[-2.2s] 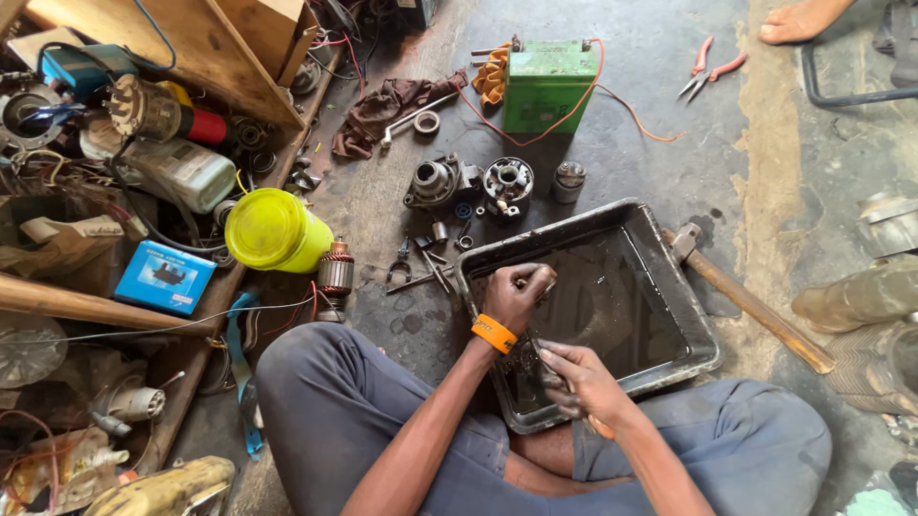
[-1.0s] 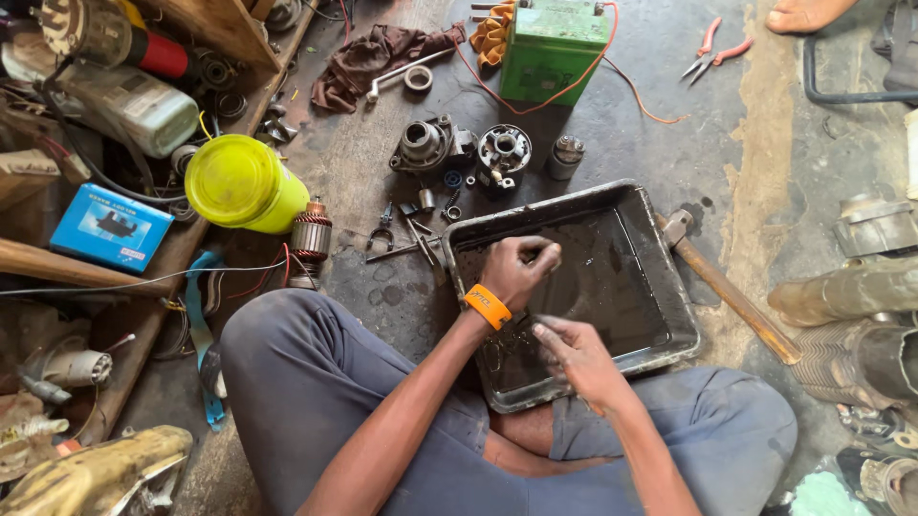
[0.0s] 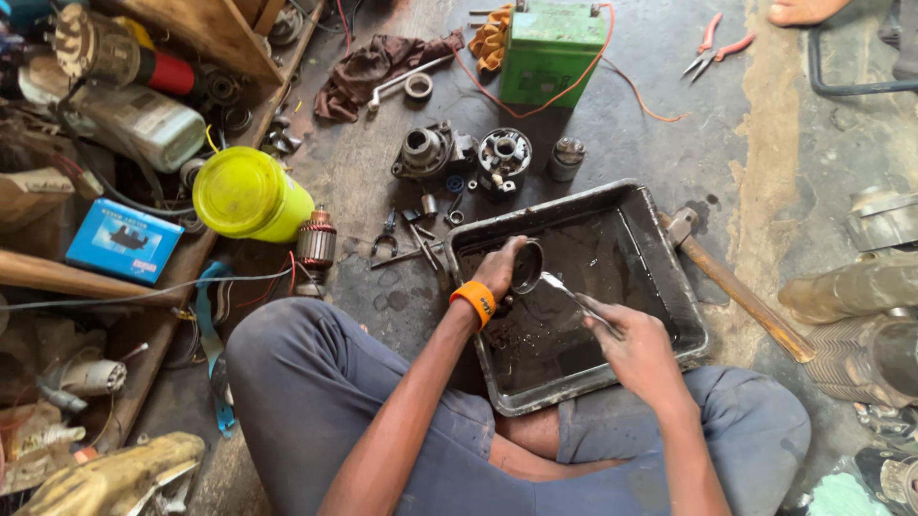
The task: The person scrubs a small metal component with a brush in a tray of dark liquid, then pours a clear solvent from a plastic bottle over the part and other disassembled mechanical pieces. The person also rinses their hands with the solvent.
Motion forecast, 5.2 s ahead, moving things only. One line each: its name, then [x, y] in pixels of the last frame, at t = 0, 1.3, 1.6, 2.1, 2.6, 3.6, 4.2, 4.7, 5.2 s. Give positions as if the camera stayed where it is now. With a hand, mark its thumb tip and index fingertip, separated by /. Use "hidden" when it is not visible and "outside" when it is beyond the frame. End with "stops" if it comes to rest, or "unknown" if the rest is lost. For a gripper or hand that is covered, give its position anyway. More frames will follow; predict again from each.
round metal motor end cap: [526, 267] [549, 258] [545, 253] [551, 249] [535, 242] [532, 252] [532, 264] [529, 254] [540, 258]
dirty toothbrush: [588, 310] [579, 307] [564, 318] [580, 309] [559, 308] [554, 304] [538, 311] [555, 302] [563, 294]
left hand: [515, 238]/[520, 260] [560, 266]/[557, 245] [558, 263]/[557, 241] [555, 261]/[557, 238] [543, 249]/[539, 218] [513, 234]/[539, 231] [517, 239]/[539, 235] [528, 240]/[533, 225] [542, 249]/[541, 221]
right hand: [593, 323]/[588, 303] [580, 320]/[575, 299] [558, 330]/[548, 318] [572, 315]/[571, 298] [561, 327]/[553, 317] [549, 315]/[546, 308] [547, 325]/[542, 317] [547, 306]/[553, 283] [552, 309]/[550, 288]

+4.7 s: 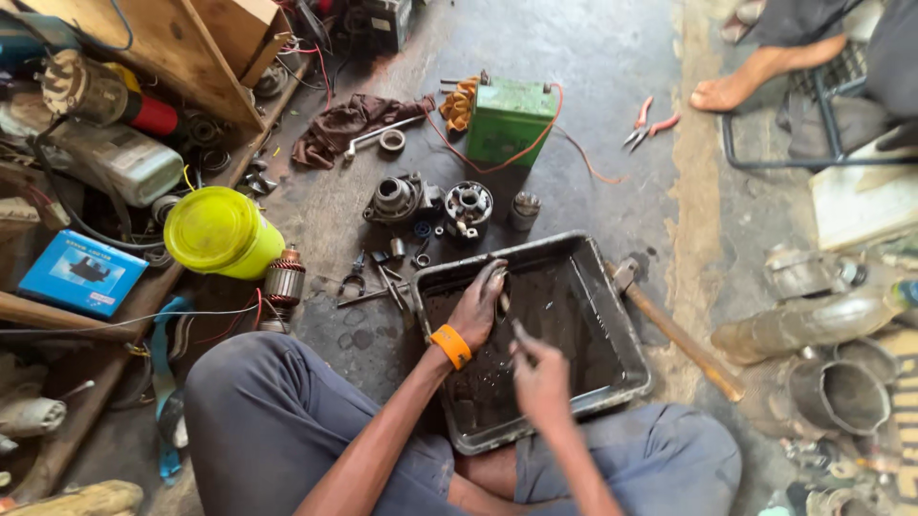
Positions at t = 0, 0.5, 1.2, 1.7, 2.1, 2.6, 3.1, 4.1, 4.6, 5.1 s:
round metal motor end cap: [498, 294] [507, 297] [500, 294] [495, 295] [499, 302] [482, 298] [488, 306] [501, 319] [506, 319] [491, 309]
dirty toothbrush: [521, 338] [528, 332] [544, 350] [546, 338] [541, 328] [539, 345] [528, 333] [554, 337] [557, 332] [545, 336]
left hand: [497, 280]/[501, 268] [510, 288]/[509, 263] [476, 271]/[494, 273] [474, 284]/[493, 289] [483, 266]/[489, 265] [462, 272]/[473, 272] [468, 278]/[482, 277] [479, 288]/[501, 290] [495, 289]/[506, 298] [475, 276]/[487, 284]
right hand: [513, 342]/[519, 321] [518, 345]/[516, 326] [548, 362]/[548, 347] [548, 347]/[543, 326] [540, 345]/[541, 321] [536, 357]/[536, 339] [526, 353]/[525, 343] [555, 349]/[557, 328] [559, 344]/[558, 324] [548, 343]/[550, 326]

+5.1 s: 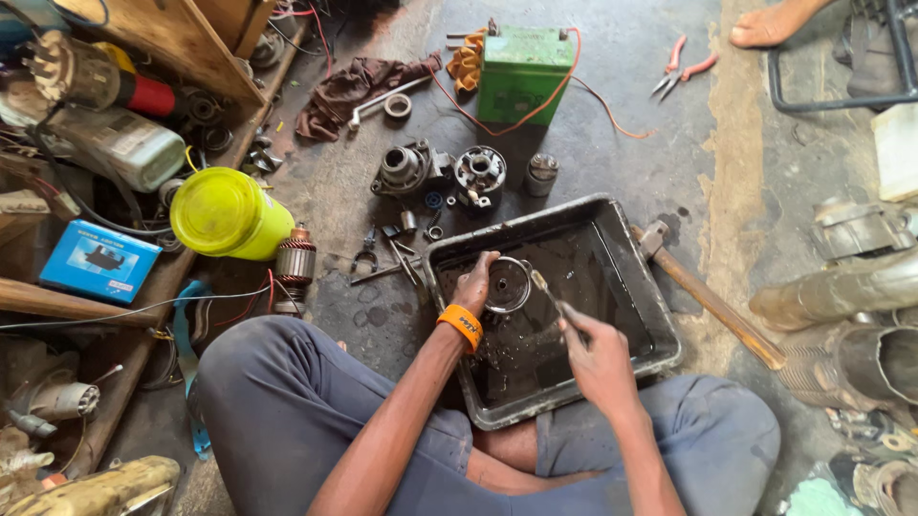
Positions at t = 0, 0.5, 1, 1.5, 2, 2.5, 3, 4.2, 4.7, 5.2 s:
round metal motor end cap: [505, 284] [518, 297] [506, 286] [507, 280] [505, 277] [507, 284] [527, 292] [514, 281] [526, 287] [528, 289]
dirty toothbrush: [561, 311] [556, 306] [549, 316] [544, 316] [542, 338] [535, 324] [548, 322] [549, 334] [564, 313] [536, 334]
left hand: [486, 250]/[500, 257] [503, 269]/[512, 285] [482, 262]/[499, 267] [477, 258]/[502, 262] [469, 252]/[493, 251] [497, 251]/[511, 242] [518, 258]/[502, 271] [505, 248]/[515, 261] [504, 257]/[516, 272] [509, 262]/[520, 266]
right hand: [563, 318]/[566, 300] [558, 315]/[557, 300] [554, 322]/[545, 312] [547, 324]/[539, 308] [540, 331]/[529, 322] [536, 339]/[537, 318] [549, 327]/[554, 307] [563, 342]/[557, 328] [564, 326]/[561, 305] [535, 338]/[528, 323]

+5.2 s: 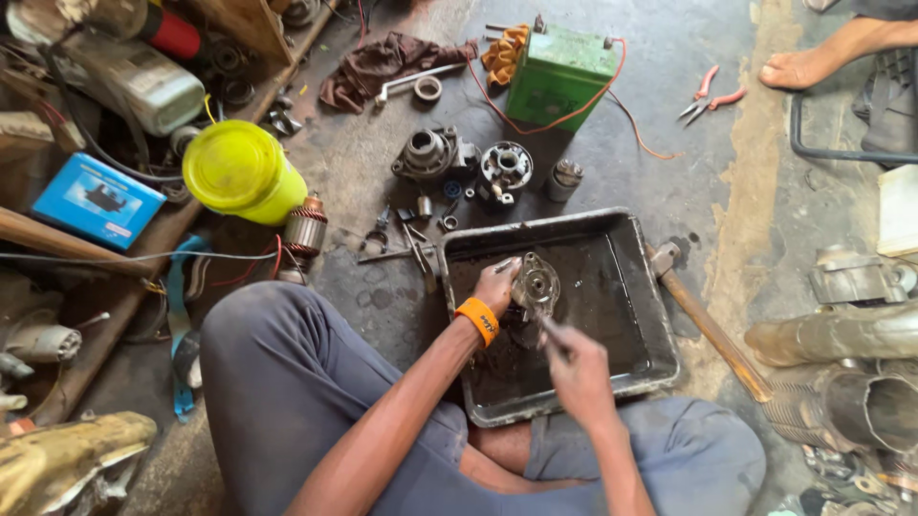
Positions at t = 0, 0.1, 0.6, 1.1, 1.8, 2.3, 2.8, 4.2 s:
dirty toothbrush: [551, 331] [562, 329] [551, 318] [578, 335] [611, 353] [605, 387] stops
clear plastic bottle with blue cap: [846, 335] [846, 335] [846, 335] [846, 335] [846, 335] [846, 335] [846, 335] [784, 327]
left hand: [522, 255]/[532, 261] [519, 259]/[529, 263] [519, 256]/[529, 257] [517, 256]/[524, 264] [513, 254]/[521, 249] [548, 256]/[538, 256] [552, 253]/[542, 264] [529, 252]/[538, 261]
right hand: [547, 334]/[542, 318] [559, 332]/[556, 313] [551, 328]/[551, 311] [581, 349]/[579, 335] [610, 371]/[619, 343] [640, 397]/[652, 369] outside/[834, 358] [814, 365]/[775, 330]

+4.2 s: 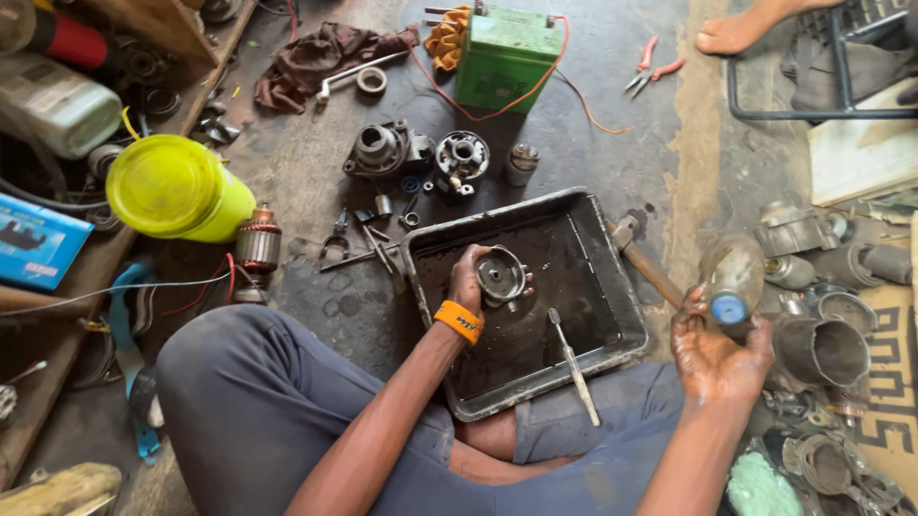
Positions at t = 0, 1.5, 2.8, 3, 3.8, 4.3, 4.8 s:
round metal motor end cap: [499, 275] [487, 280] [509, 287] [509, 297] [506, 293] [499, 286] [487, 267]
clear plastic bottle with blue cap: [733, 278] [701, 253] [702, 258] [709, 262] [718, 259] [721, 261] [694, 239]
left hand: [480, 243]/[491, 250] [482, 265]/[488, 256] [495, 252]/[519, 255] [503, 247]/[526, 262] [502, 255]/[523, 264] [489, 257]/[493, 263] [501, 262]/[496, 259]
right hand: [762, 312]/[724, 283] [632, 278]/[638, 254] [632, 279]/[663, 258] [634, 281]/[654, 266] [637, 275]/[660, 263] [657, 293]/[670, 267] [653, 275]/[649, 248]

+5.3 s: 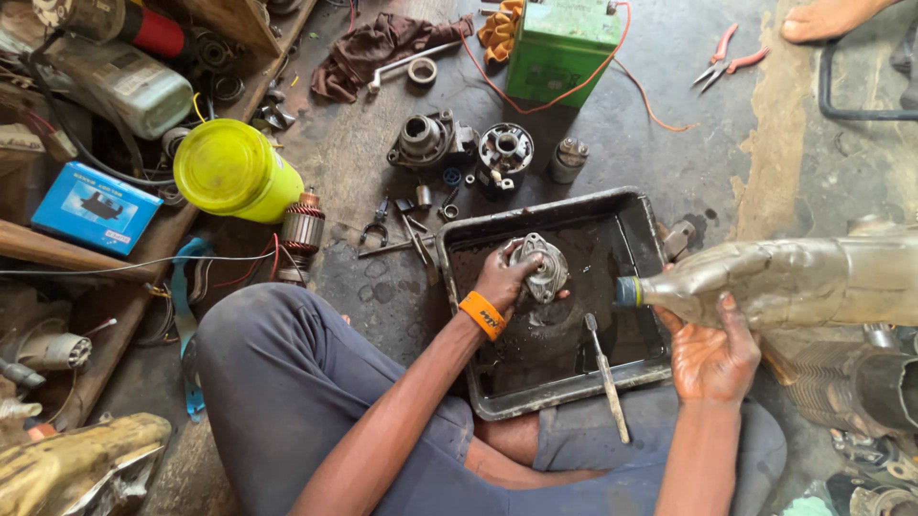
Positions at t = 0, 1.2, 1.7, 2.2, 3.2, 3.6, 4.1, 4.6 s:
round metal motor end cap: [541, 268] [541, 276] [543, 276] [535, 280] [532, 290] [532, 283] [535, 278] [542, 285]
clear plastic bottle with blue cap: [800, 282] [793, 279] [792, 280] [791, 281] [769, 282] [755, 268] [758, 261] [779, 276]
left hand: [540, 256]/[540, 244] [533, 254]/[540, 253] [544, 273]/[541, 247] [553, 261]/[545, 265] [538, 254]/[550, 272] [530, 247]/[542, 269] [512, 239]/[550, 256] [522, 241]/[520, 281]
right hand: [726, 301]/[725, 263] [682, 291]/[703, 289] [683, 301]/[709, 277] [708, 300]/[719, 271] [682, 299]/[713, 274] [659, 302]/[697, 267] [653, 303]/[686, 269] [701, 297]/[711, 270]

